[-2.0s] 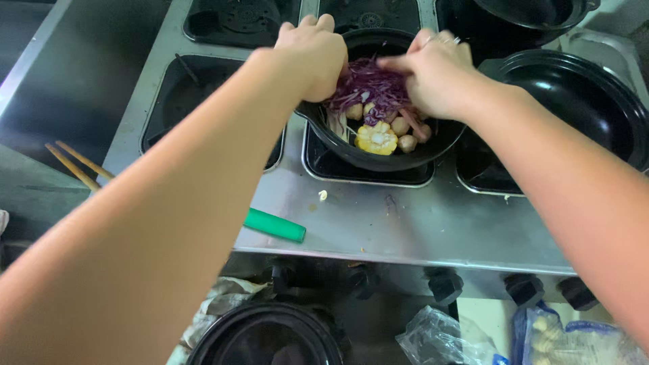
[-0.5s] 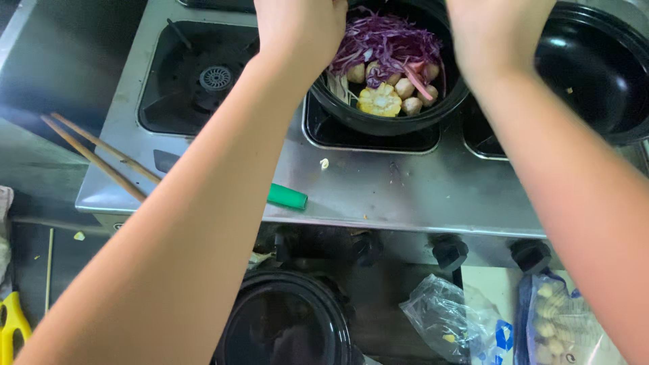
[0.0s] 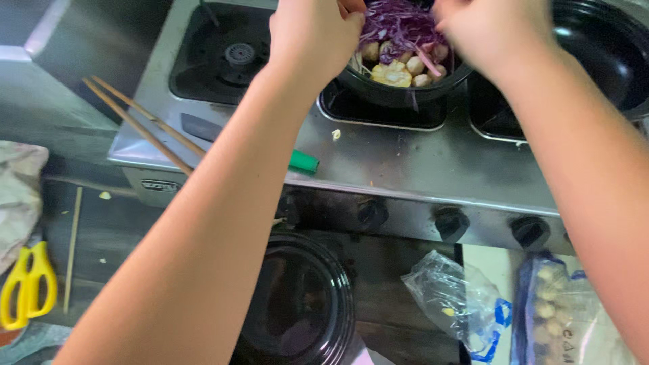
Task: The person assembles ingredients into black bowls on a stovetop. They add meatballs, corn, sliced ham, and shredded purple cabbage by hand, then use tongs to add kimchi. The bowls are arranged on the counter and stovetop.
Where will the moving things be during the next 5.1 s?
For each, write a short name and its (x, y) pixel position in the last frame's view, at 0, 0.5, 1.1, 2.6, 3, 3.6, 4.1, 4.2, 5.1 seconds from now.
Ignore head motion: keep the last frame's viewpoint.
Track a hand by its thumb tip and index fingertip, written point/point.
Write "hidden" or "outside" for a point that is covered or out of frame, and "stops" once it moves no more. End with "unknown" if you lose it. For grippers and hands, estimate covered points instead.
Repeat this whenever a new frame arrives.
clear and purple plastic bag: (566, 314) (566, 314) (566, 314) (543, 289) (555, 311) outside (553, 331) (552, 331) (592, 309)
corn cob slice: hidden hidden hidden (562, 52) (541, 81) stops
left hand: (354, 23)/(355, 16) (360, 83)/(354, 76) outside (531, 240)/(510, 247) (544, 259)/(515, 261) outside/(621, 314) outside/(603, 341) (619, 361)/(554, 317) (495, 286)/(489, 283)
right hand: (432, 14)/(436, 16) (489, 30)/(475, 57) outside (529, 31)/(522, 34) (578, 52)/(583, 50) (575, 353)/(541, 340) (505, 328)/(492, 317) (496, 326)/(486, 316) outside/(647, 274)

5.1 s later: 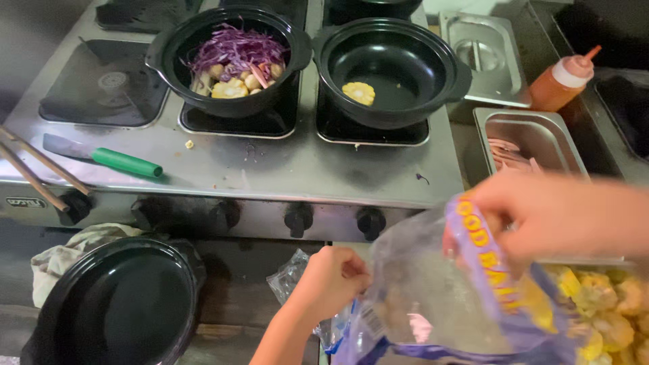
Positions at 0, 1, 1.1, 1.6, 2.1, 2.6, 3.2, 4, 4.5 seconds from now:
clear and purple plastic bag: (446, 294) (412, 280) (412, 280) (412, 280) (410, 299) (441, 341) (492, 329) (421, 260) (421, 260)
handful of meatballs: hidden (409, 55) (410, 51) (392, 94) stops
handful of meatballs: hidden hidden hidden hidden hidden hidden hidden (475, 77) (360, 59)
left hand: (366, 281)/(363, 279) (347, 102)/(341, 103) (347, 105)/(342, 109) (349, 116)/(344, 117) (383, 180)/(367, 187) (403, 273)/(378, 271) (420, 285)/(408, 263) (363, 142)/(358, 131) (336, 87)/(339, 87)
right hand: (457, 258)/(448, 249) (392, 72)/(388, 70) (394, 71)/(392, 68) (427, 104)/(436, 100) (403, 341)/(396, 330) (370, 349)/(363, 335) (449, 318)/(438, 303) (469, 107)/(461, 96) (420, 57)/(408, 51)

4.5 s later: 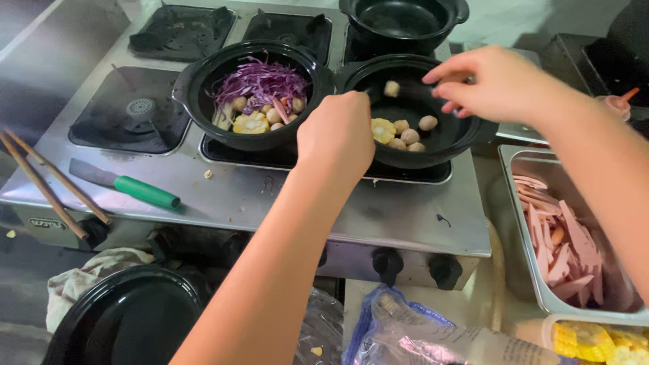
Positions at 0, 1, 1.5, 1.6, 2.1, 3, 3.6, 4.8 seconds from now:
clear and purple plastic bag: (436, 337) outside outside outside outside stops
left hand: (358, 124)/(361, 124) (378, 337)/(379, 305) (381, 320)/(384, 304) (386, 318)/(387, 303) (383, 192)/(383, 194) (414, 162)/(402, 176) (489, 305)/(465, 302) (434, 257)/(418, 253)
right hand: (445, 94)/(432, 87) (396, 364)/(390, 348) outside/(421, 347) outside/(436, 350) (541, 234)/(521, 211) (606, 174)/(597, 157) (541, 251)/(554, 239) (485, 103)/(482, 102)

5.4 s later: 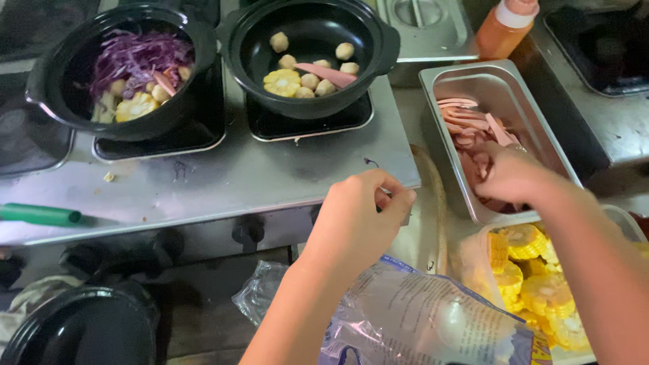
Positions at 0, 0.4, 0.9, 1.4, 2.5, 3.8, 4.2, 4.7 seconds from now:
pink ham strips: hidden (502, 133) (542, 110) (319, 12) (305, 52) stops
pink ham slices: hidden hidden hidden hidden (513, 182) (331, 62) stops
left hand: (411, 197)/(400, 199) (402, 205)/(392, 205) (400, 205)/(390, 206) (363, 196)/(354, 199) (341, 149)/(334, 159) (334, 158)/(329, 166) (337, 170)/(331, 178) (339, 173)/(333, 179)
right hand: (474, 180)/(474, 157) (489, 165)/(493, 156) (583, 110)/(571, 103) (363, 1)/outside (516, 170)/(509, 154) (512, 142)/(513, 150) (473, 160)/(488, 149) (497, 62)/(503, 69)

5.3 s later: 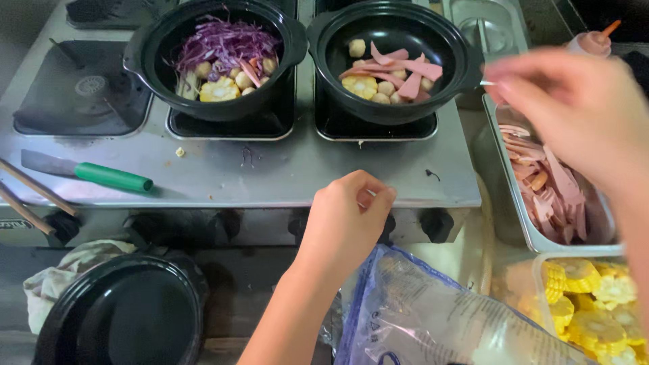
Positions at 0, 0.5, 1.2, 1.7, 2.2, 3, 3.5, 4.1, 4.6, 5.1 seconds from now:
clear and purple plastic bag: (446, 316) (488, 335) (466, 258) (484, 223) (432, 230) (428, 281) (338, 326) stops
black clay pot: (391, 61) (391, 61) (391, 61) (391, 61) (391, 61) (391, 61) (391, 61) (391, 61) (381, 54) (197, 173)
left hand: (390, 193)/(382, 195) (455, 293)/(448, 282) (396, 197)/(414, 183) (427, 213)/(402, 178) (379, 286)/(374, 269) (353, 294)/(336, 278) (160, 337)/(197, 329) (186, 340)/(195, 334) (175, 336)/(182, 332) outside/(49, 301)
right hand: (516, 102)/(506, 89) (529, 285)/(519, 254) (428, 328)/(450, 224) (429, 191)/(435, 180) (447, 266)/(446, 241) (492, 251)/(508, 233) (352, 301)/(351, 286) (423, 68)/(419, 77) (397, 54)/(387, 57) (299, 186)/(284, 173)

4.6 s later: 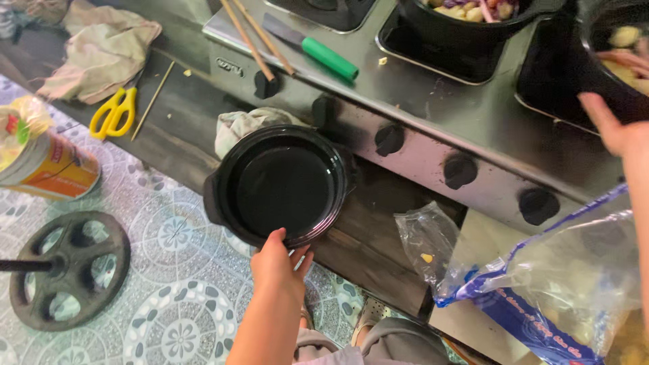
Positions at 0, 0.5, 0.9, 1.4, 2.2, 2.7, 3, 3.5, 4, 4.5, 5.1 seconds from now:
black clay pot: (624, 56) (422, 92) (249, 131) (227, 118) (245, 131) (250, 129) (246, 127) (247, 112) (241, 94) outside outside
corn cob slice: (619, 70) (619, 70) (619, 70) (451, 124) (260, 185) (290, 224) stops
left hand: (281, 231)/(283, 232) (229, 143)/(247, 147) (220, 174)/(199, 140) (219, 162)/(178, 120) (229, 180)/(194, 127) (223, 176)/(192, 127) (222, 177)/(189, 127) (214, 169)/(176, 118) (229, 153)/(178, 120) (599, 117)/(534, 91) (618, 95)/(592, 87)
right hand: (631, 65)/(610, 66) (492, 147)/(469, 132) (322, 166)/(318, 152) (245, 180)/(229, 118) (279, 168)/(279, 142) (288, 179)/(293, 170) (265, 169)/(264, 145) (277, 185)/(260, 160) (319, 151)/(352, 119) outside outside/(642, 102)

